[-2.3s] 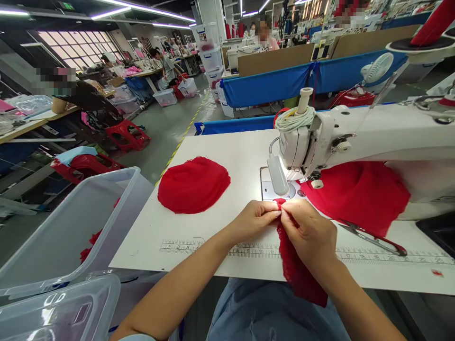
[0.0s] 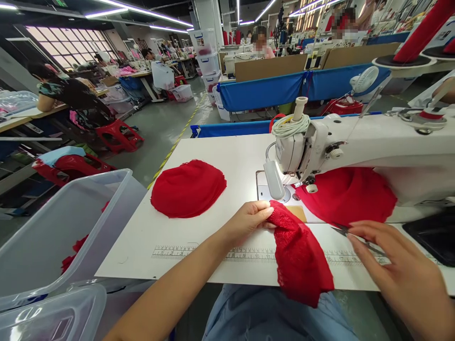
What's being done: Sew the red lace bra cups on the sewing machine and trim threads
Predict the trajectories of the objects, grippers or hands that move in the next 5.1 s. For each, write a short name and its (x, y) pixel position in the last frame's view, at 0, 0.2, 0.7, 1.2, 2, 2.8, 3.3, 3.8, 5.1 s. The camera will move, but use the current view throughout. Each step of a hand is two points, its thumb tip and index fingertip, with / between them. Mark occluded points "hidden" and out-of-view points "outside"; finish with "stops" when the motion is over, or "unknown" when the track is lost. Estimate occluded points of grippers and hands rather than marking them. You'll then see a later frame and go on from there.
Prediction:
red lace bra cup: (300, 256) (300, 255) (300, 257) (299, 258) (296, 263) (286, 255) (278, 256) (274, 257) (277, 251)
thread snips: (361, 242) (371, 249) (325, 236) (296, 214) (300, 226) (350, 246) (309, 218) (303, 223) (291, 223)
left hand: (282, 209)/(279, 221) (283, 210)/(283, 220) (282, 210)/(284, 221) (283, 213)/(288, 221) (288, 223)/(288, 229) (287, 225)/(286, 214) (283, 220)/(286, 219) (281, 209)/(272, 218) (276, 203)/(268, 209)
right hand: (352, 242)/(348, 234) (368, 255)/(369, 247) (334, 248)/(317, 236) (299, 219)/(290, 210) (282, 225)/(281, 209) (329, 242)/(317, 244) (291, 213)/(297, 233) (287, 215)/(285, 211) (282, 222)/(283, 232)

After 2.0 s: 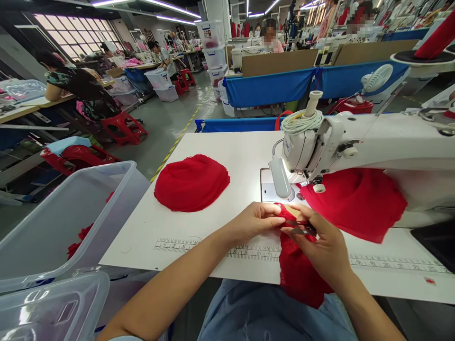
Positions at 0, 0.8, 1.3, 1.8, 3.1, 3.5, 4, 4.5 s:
red lace bra cup: (299, 263) (290, 255) (281, 255) (277, 256) (281, 250) stops
thread snips: (304, 226) (356, 250) (315, 219) (308, 223) (298, 222) stops
left hand: (293, 223)/(293, 228) (291, 224)/(291, 213) (289, 219)/(290, 218) (287, 208)/(276, 217) (281, 201)/(273, 207) (281, 200)/(271, 208) (286, 206)/(275, 211) (288, 211)/(282, 215)
right hand: (286, 224)/(285, 208) (334, 244)/(321, 244) (296, 213)/(301, 233) (292, 214)/(290, 210) (287, 221)/(286, 231) (288, 219)/(288, 230) (302, 209)/(288, 220) (295, 211)/(291, 229)

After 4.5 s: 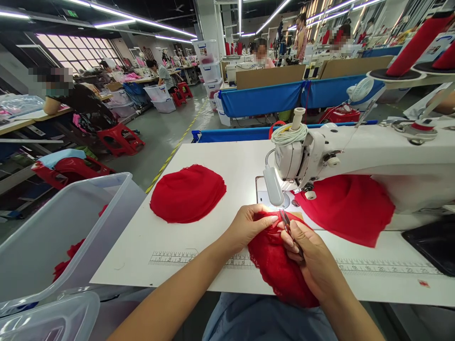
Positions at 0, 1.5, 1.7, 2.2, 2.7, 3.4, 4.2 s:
red lace bra cup: (276, 260) (285, 261) (285, 261) (284, 260) (285, 259) (286, 267) (283, 267)
thread snips: (291, 232) (315, 225) (305, 223) (308, 229) (323, 231) (292, 226) (302, 230)
left hand: (282, 218)/(278, 223) (281, 218)/(282, 222) (280, 219)/(282, 222) (280, 223)/(282, 226) (272, 226)/(272, 229) (276, 228)/(270, 224) (282, 227)/(283, 223)
right hand: (289, 218)/(286, 236) (293, 218)/(297, 216) (287, 221)/(291, 227) (295, 218)/(293, 225) (305, 217)/(303, 230) (274, 222)/(276, 219) (287, 223)/(288, 231)

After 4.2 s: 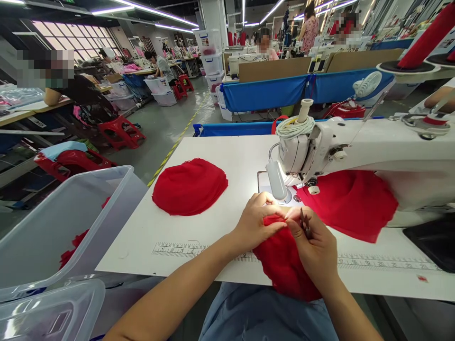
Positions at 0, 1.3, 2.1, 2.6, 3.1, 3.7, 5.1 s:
red lace bra cup: (284, 260) (290, 260) (287, 256) (280, 258) (300, 248) (304, 244) (298, 267)
thread snips: (305, 224) hidden (379, 253) stops
left hand: (284, 222)/(285, 217) (249, 186)/(254, 191) outside (241, 245)/(251, 250) (275, 242)/(268, 235) (305, 246)/(297, 252) (291, 229)/(281, 238)

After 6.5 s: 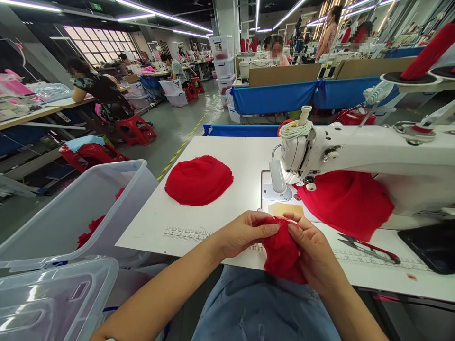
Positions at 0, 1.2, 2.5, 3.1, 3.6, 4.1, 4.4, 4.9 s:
red lace bra cup: (284, 249) (264, 208) (288, 194) stops
left hand: (285, 228)/(282, 233) (267, 203)/(270, 201) (278, 203)/(279, 205) (284, 198)/(285, 204) (285, 198)/(283, 205) (283, 197)/(281, 205) (282, 198)/(280, 205) (280, 201)/(279, 209)
right hand: (288, 225)/(282, 217) (282, 218)/(273, 221) (296, 200)/(292, 197) (298, 201)/(288, 198) (296, 201)/(290, 200) (297, 201)/(294, 203) (302, 194)/(300, 200) (292, 202)/(286, 207)

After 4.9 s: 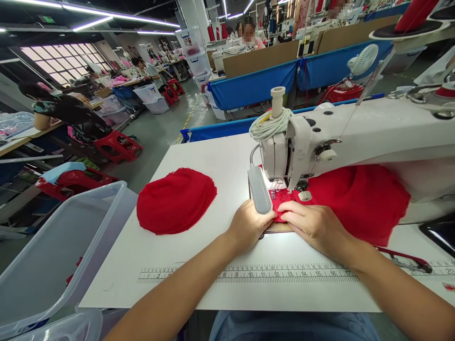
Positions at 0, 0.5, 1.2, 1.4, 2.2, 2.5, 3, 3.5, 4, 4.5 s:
red lace bra cup: (283, 203) (282, 203) (282, 200) (282, 199) (280, 198) (280, 197) (280, 196) (280, 197) (280, 197) (272, 198)
left hand: (273, 214)/(273, 224) (285, 239)/(276, 216) (278, 234)/(276, 209) (281, 239)/(278, 208) (281, 236)/(274, 210) (280, 239)/(277, 209) (276, 236)/(277, 210) (273, 231)/(275, 212) (270, 226)/(267, 217) (278, 240)/(276, 208)
right hand: (286, 216)/(281, 220) (293, 214)/(290, 223) (292, 209)/(281, 203) (292, 209)/(282, 206) (294, 209)/(282, 202) (297, 210)/(282, 209) (301, 210)/(283, 209) (294, 207)/(279, 203) stops

